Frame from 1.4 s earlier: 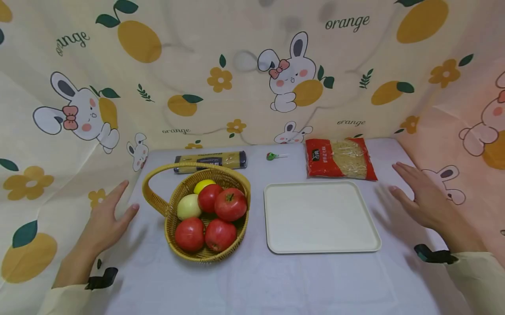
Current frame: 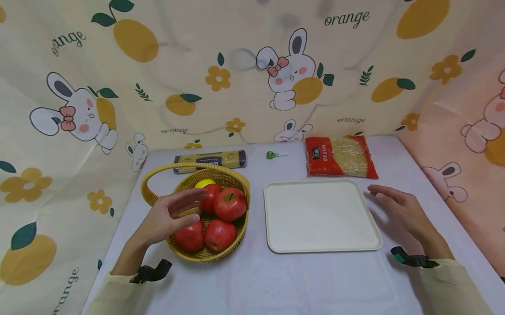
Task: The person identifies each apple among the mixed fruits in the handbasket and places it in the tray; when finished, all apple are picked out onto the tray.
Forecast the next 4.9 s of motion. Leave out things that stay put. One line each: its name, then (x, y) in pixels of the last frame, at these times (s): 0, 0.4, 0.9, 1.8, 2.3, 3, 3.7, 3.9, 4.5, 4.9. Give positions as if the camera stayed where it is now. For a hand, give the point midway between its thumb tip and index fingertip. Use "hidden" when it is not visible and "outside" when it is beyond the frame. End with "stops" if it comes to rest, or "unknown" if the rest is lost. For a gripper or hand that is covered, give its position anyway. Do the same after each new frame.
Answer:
red apple: (230, 204) (230, 204) (231, 204) (223, 207) (233, 210) (298, 212) (330, 198) (335, 195) (342, 193) (343, 194)
left hand: (207, 204) (226, 201) (232, 203) (229, 206) (238, 207) (302, 208) (335, 195) (340, 192) (345, 189) (334, 203)
right hand: (377, 191) (368, 190) (363, 195) stops

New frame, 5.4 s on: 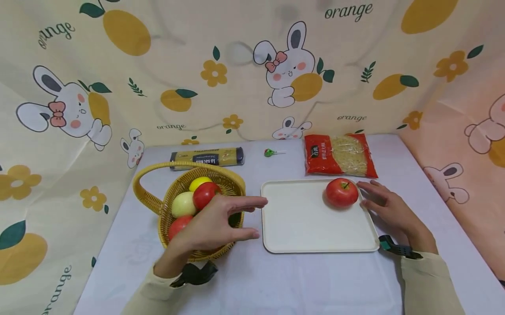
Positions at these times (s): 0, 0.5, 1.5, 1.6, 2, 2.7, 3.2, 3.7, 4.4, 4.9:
red apple: (206, 195) (206, 195) (211, 195) (211, 196) (207, 196) (232, 218) (271, 226) (309, 229) (338, 229) (351, 228)
left hand: (269, 217) (216, 198) (219, 194) (219, 194) (214, 193) (236, 214) (276, 223) (315, 226) (345, 225) (358, 224)

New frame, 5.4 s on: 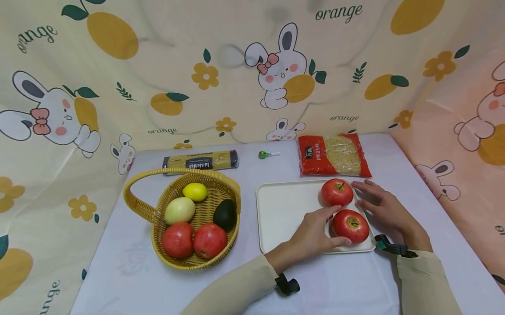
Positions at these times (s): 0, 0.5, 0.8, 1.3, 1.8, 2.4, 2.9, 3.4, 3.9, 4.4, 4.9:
red apple: (178, 240) (178, 240) (178, 240) (178, 240) (178, 240) (180, 240) (177, 237) (203, 233) (249, 237) (286, 227) (300, 213)
left hand: (351, 223) (331, 246) (299, 254) (229, 244) (191, 238) (195, 238) (190, 234) (212, 231) (256, 234) (292, 222) (306, 208)

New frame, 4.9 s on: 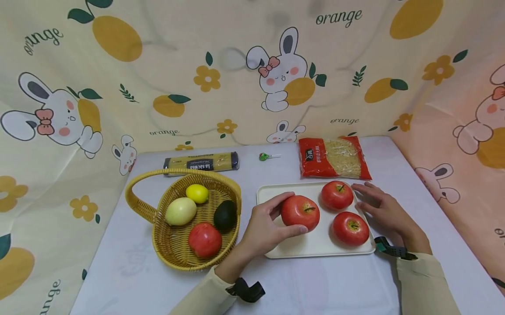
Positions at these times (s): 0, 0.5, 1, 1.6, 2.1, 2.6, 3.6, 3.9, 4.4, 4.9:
red apple: (300, 214) (301, 200) (303, 197) stops
red apple: (205, 240) (205, 240) (205, 240) (205, 240) (205, 240) (205, 240) (204, 237) (203, 240) (199, 239) (197, 227)
left hand: (306, 209) (306, 195) (308, 190) (308, 191) (311, 209) (268, 236) (215, 227) (214, 232) (210, 236) (206, 226)

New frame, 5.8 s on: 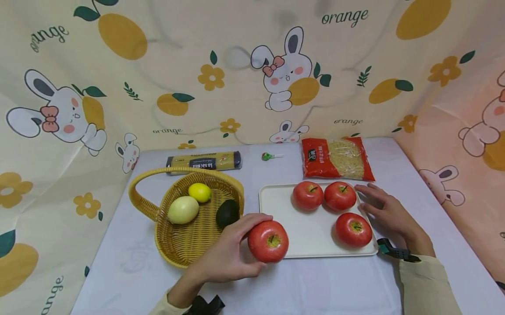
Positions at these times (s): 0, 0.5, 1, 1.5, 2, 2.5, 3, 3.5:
red apple: (268, 242) (295, 235) (308, 232) (313, 229) stops
left hand: (276, 242) (302, 234) (313, 230) (319, 228) (323, 226) (305, 225) (241, 216) (100, 151)

